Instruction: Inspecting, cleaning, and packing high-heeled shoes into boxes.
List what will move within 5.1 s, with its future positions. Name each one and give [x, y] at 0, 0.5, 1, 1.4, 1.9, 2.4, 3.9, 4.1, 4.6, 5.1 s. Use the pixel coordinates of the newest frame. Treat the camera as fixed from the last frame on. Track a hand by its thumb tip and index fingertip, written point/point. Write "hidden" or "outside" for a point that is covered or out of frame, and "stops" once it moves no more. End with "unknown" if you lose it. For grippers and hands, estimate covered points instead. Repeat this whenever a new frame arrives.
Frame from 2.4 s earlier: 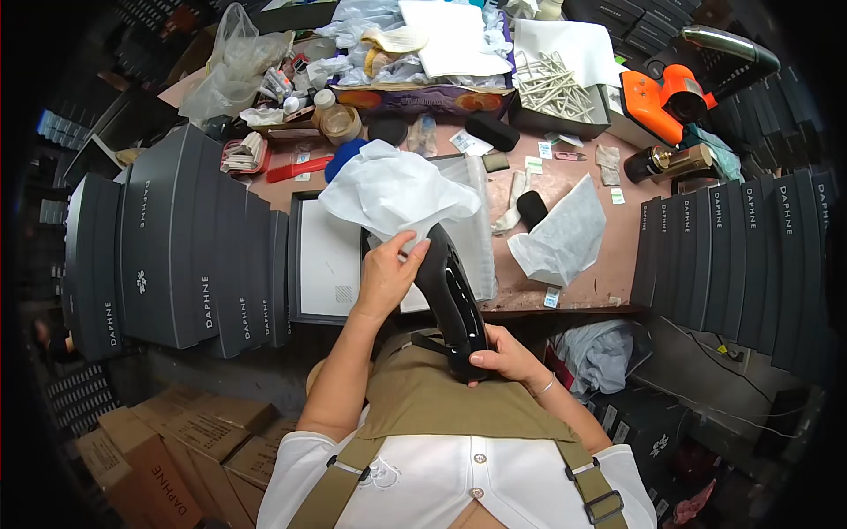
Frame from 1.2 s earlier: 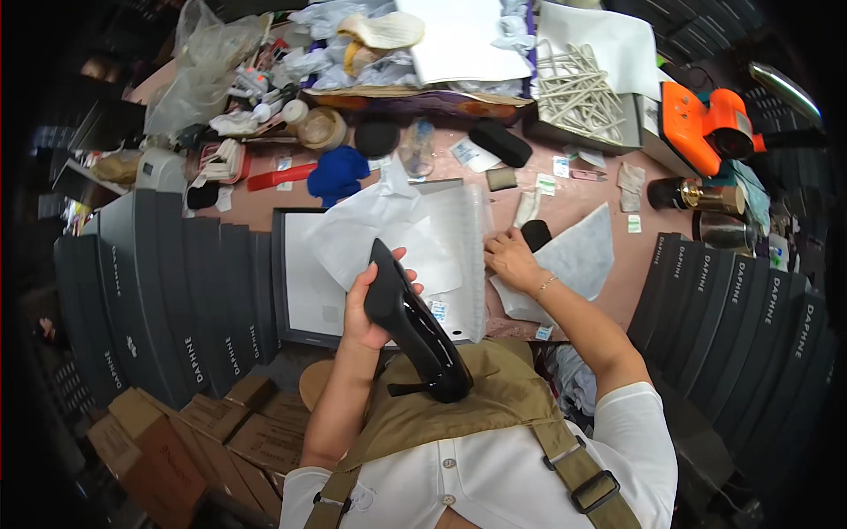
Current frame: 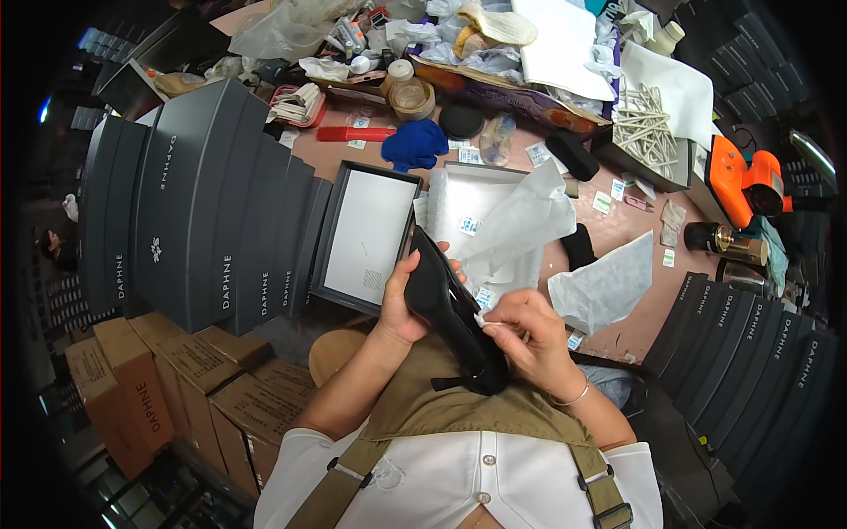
black patent high-heeled shoe: [453, 315] [451, 314] [452, 318] [450, 319] [452, 315] [453, 320] [463, 312] [463, 320] [467, 314] [508, 323]
small white wiping cloth: [482, 319] [464, 326] [456, 316] [451, 315] [485, 339] [456, 315] hidden hidden hidden hidden
black oval polishing sponge: [578, 247] [578, 247] [578, 247] [578, 247] [578, 247] [578, 247] [585, 239] [458, 294] [569, 238] [586, 214]
left hand: [411, 252]/[444, 245] [415, 257]/[445, 254] [419, 258]/[450, 255] [422, 263]/[450, 260] [414, 255]/[446, 251] [417, 260]/[447, 256] [423, 250]/[458, 244] [430, 251]/[463, 247] [427, 246]/[464, 239] [452, 264]/[476, 245]
right hand: [489, 332]/[490, 318] [477, 341]/[474, 324] [471, 330]/[467, 319] [469, 329]/[462, 315] [499, 345]/[500, 334] [467, 325]/[466, 313] [585, 250]/[592, 226] [478, 331]/[474, 303] [571, 241]/[579, 221] [577, 377]/[511, 338]

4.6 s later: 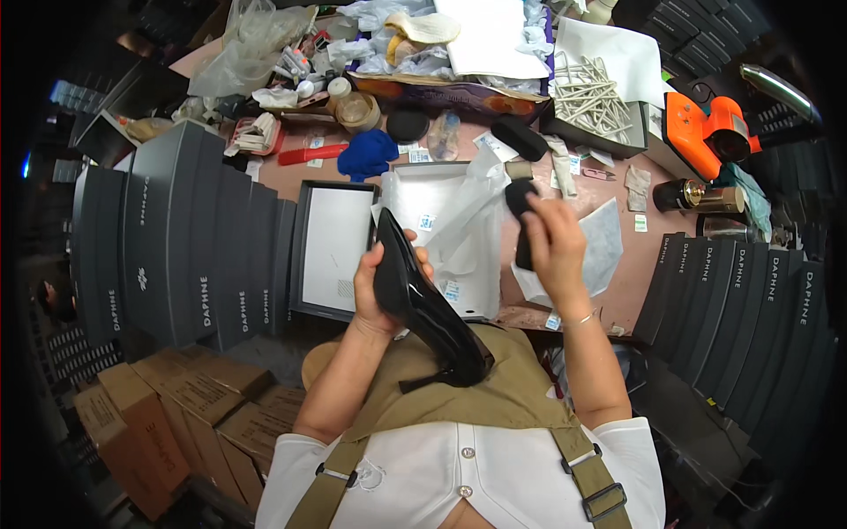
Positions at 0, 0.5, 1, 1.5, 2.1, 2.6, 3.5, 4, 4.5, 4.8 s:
black patent high-heeled shoe: [423, 304] [463, 307] [550, 336] [458, 304] [474, 318] [486, 350] [440, 315] hidden hidden hidden
white dust bag: [468, 218] [468, 218] [460, 233] [394, 289] [405, 283] [401, 287] [427, 326] [432, 269] [495, 245] [427, 238]
black oval polishing sponge: [525, 220] [543, 196] stops
white foam liner sheet: [437, 218] [437, 218] [437, 218] [437, 218] [437, 218] [437, 218] [437, 218] [437, 218] [437, 218] [463, 226]
left hand: [375, 244]/[411, 233] [398, 257]/[423, 237] [437, 232]/[424, 219] [388, 342]/[367, 305] [379, 338]/[378, 320] [370, 316]/[368, 312] [466, 401]/[473, 398] [388, 332]/[376, 293] [443, 324]/[423, 278] [386, 285]/[393, 292]
right hand: [516, 219]/[521, 198] [540, 352]/[474, 323] [561, 400]/[540, 353] [464, 321]/[462, 318] [510, 335]/[481, 331] [538, 367]/[498, 365] [427, 348]/[430, 310] [407, 330]/[405, 286] [494, 250]/[496, 222] [436, 277]/[445, 249]

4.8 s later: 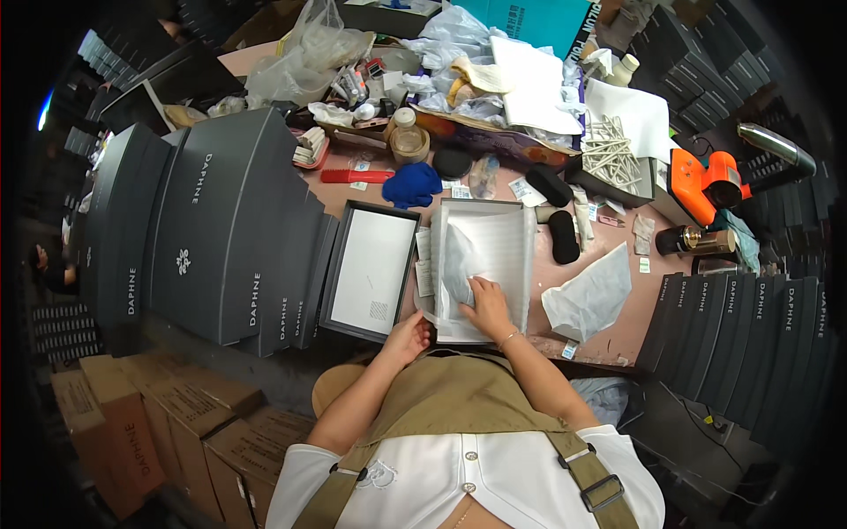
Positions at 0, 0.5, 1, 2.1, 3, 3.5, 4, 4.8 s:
shoe in white dust bag: [589, 296] [589, 296] [589, 296] [537, 304] [483, 264] stops
white foam liner sheet: [492, 261] [455, 260] [516, 270] [513, 282] [513, 282] [487, 307] [560, 259] [564, 263]
white paper product tags: [423, 262] [423, 262] [423, 262] [423, 262] [425, 244] [478, 263] stops
left hand: [419, 311]/[424, 318] [469, 346]/[472, 337] [474, 287]/[471, 268] [517, 334]/[526, 306] [408, 253]/[415, 240] [441, 274]/[444, 246] [425, 257]/[425, 251] [405, 289]/[392, 278]
right hand: [466, 306]/[476, 281] [471, 303]/[479, 277] [467, 316]/[471, 294] [533, 388]/[515, 374] [513, 321]/[521, 296] [516, 298]/[510, 303] [569, 319]/[578, 309] [546, 290]/[549, 277]

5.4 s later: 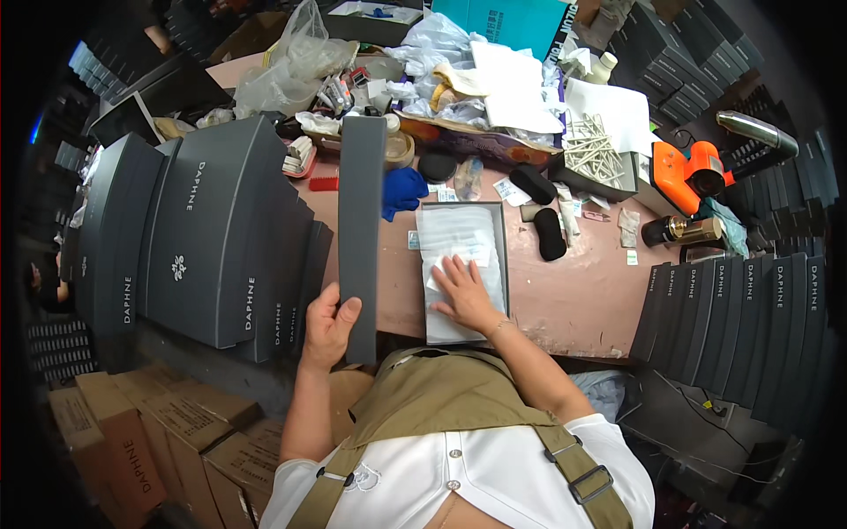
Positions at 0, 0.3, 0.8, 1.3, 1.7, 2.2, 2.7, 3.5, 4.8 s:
gray shoebox base: [464, 272] [464, 272] [449, 273] [547, 306] [619, 307] stops
gray Daphne shoebox lid: [360, 241] [502, 273] [448, 266] [548, 301] [638, 309] stops
white foam liner sheet: [463, 264] [440, 235] hidden hidden hidden hidden hidden hidden hidden
gray shoebox base: hidden hidden hidden hidden [261, 268] [237, 262] [478, 292] [476, 275] [476, 275]
gray Daphne shoebox lid: [201, 231] [201, 231] [201, 231] [201, 231] [201, 231] [232, 219] [478, 286] [388, 248] [381, 268]
white foam liner sheet: hidden hidden hidden hidden hidden hidden hidden [483, 274] [401, 248]
left hand: [361, 297]/[367, 293] [459, 298]/[447, 275] [412, 277]/[418, 283] [515, 334]/[513, 323] [261, 269]/[222, 249] [205, 262]/[178, 254] [446, 304]/[441, 303] [365, 292]/[346, 253] [428, 288]/[423, 261]
right hand: [445, 301]/[446, 262] [529, 274]/[532, 259] [485, 267]/[491, 266] [590, 322]/[589, 302] [587, 302]/[584, 288] [286, 255]/[306, 202] [506, 303]/[511, 305] [489, 302]/[496, 296] [484, 316]/[481, 286]

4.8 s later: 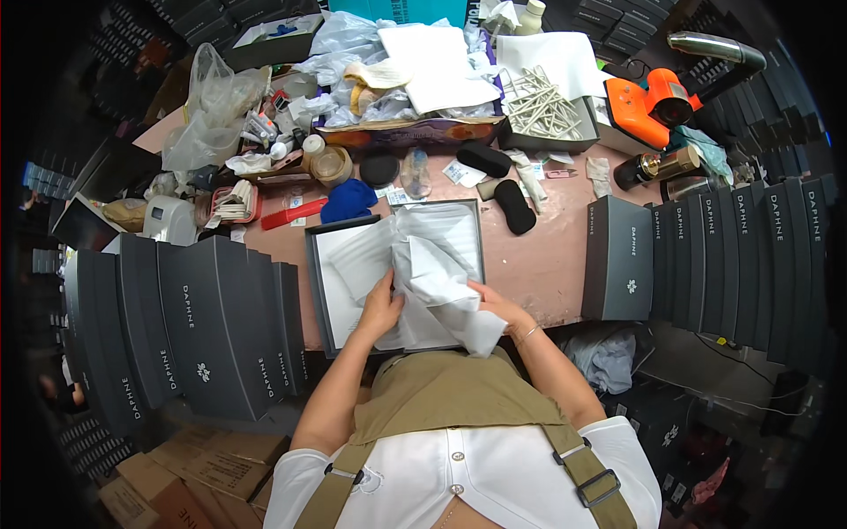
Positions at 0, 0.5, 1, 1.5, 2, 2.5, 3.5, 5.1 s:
gray shoebox base: [441, 274] [441, 274] [441, 274] [441, 274] [439, 277] [460, 279] [433, 274] [433, 274]
white foam liner sheet: [364, 264] [396, 274] [430, 264] [425, 279] [452, 270] [438, 288] [442, 264] [442, 264]
shoe in white dust bag: [443, 291] [567, 262] [554, 283] stops
white dust bag: hidden hidden hidden [455, 256] [455, 256] [498, 253] [438, 258] [320, 299]
black patent high-heeled shoe: hidden hidden hidden hidden hidden hidden [438, 258] [405, 278]
left hand: [401, 296]/[390, 270] [443, 296]/[438, 266] [408, 267]/[386, 247] [413, 297]/[389, 268] [408, 284]/[397, 273] [415, 277]/[414, 268] [421, 285]/[444, 282] [366, 289]/[382, 274]
right hand: [461, 313]/[453, 281] [525, 277]/[542, 247] [484, 254]/[481, 250] [462, 341]/[451, 325] [543, 321]/[546, 318] [518, 279]/[518, 255] [448, 268]/[450, 227] [467, 304]/[449, 287]

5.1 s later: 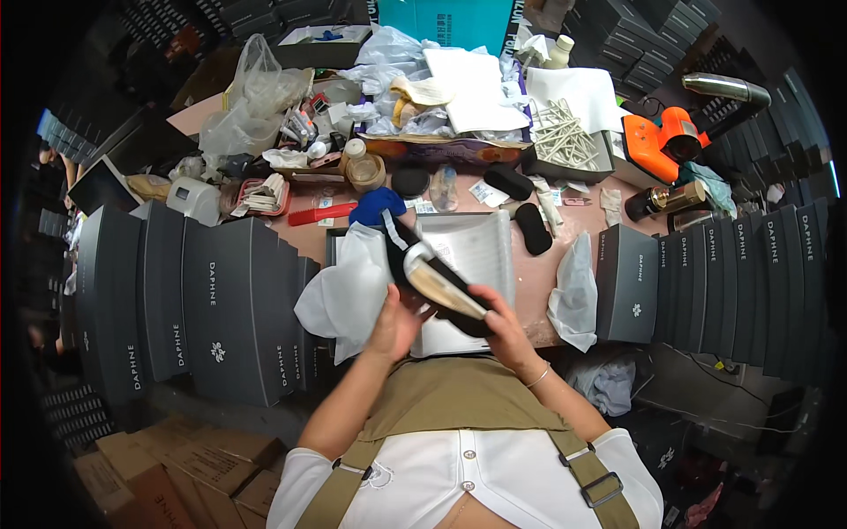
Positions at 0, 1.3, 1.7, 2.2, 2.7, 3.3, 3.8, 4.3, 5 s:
black patent high-heeled shoe: [434, 280] [440, 333] [431, 334] [425, 328] [431, 326] [428, 332] [432, 347] [440, 342] [431, 343]
white foam toe insert: hidden [423, 305] [416, 311] [445, 245] stops
white tissue stuffing wad: hidden hidden hidden hidden [427, 306] [476, 310] stops
left hand: [396, 287]/[410, 276] [407, 308]/[437, 301] [397, 313]/[424, 305] [392, 309]/[420, 304] [388, 308]/[425, 301] [388, 305]/[416, 299] [396, 277]/[398, 269] [413, 273]/[414, 272] [398, 272]/[413, 265]
right hand: [491, 308]/[474, 292] [435, 303]/[438, 295] [430, 317]/[434, 309] [423, 317]/[423, 297] [449, 318]/[454, 313] [398, 303]/[406, 310] [411, 332]/[401, 331] [419, 313]/[427, 307] [443, 352]/[430, 345]

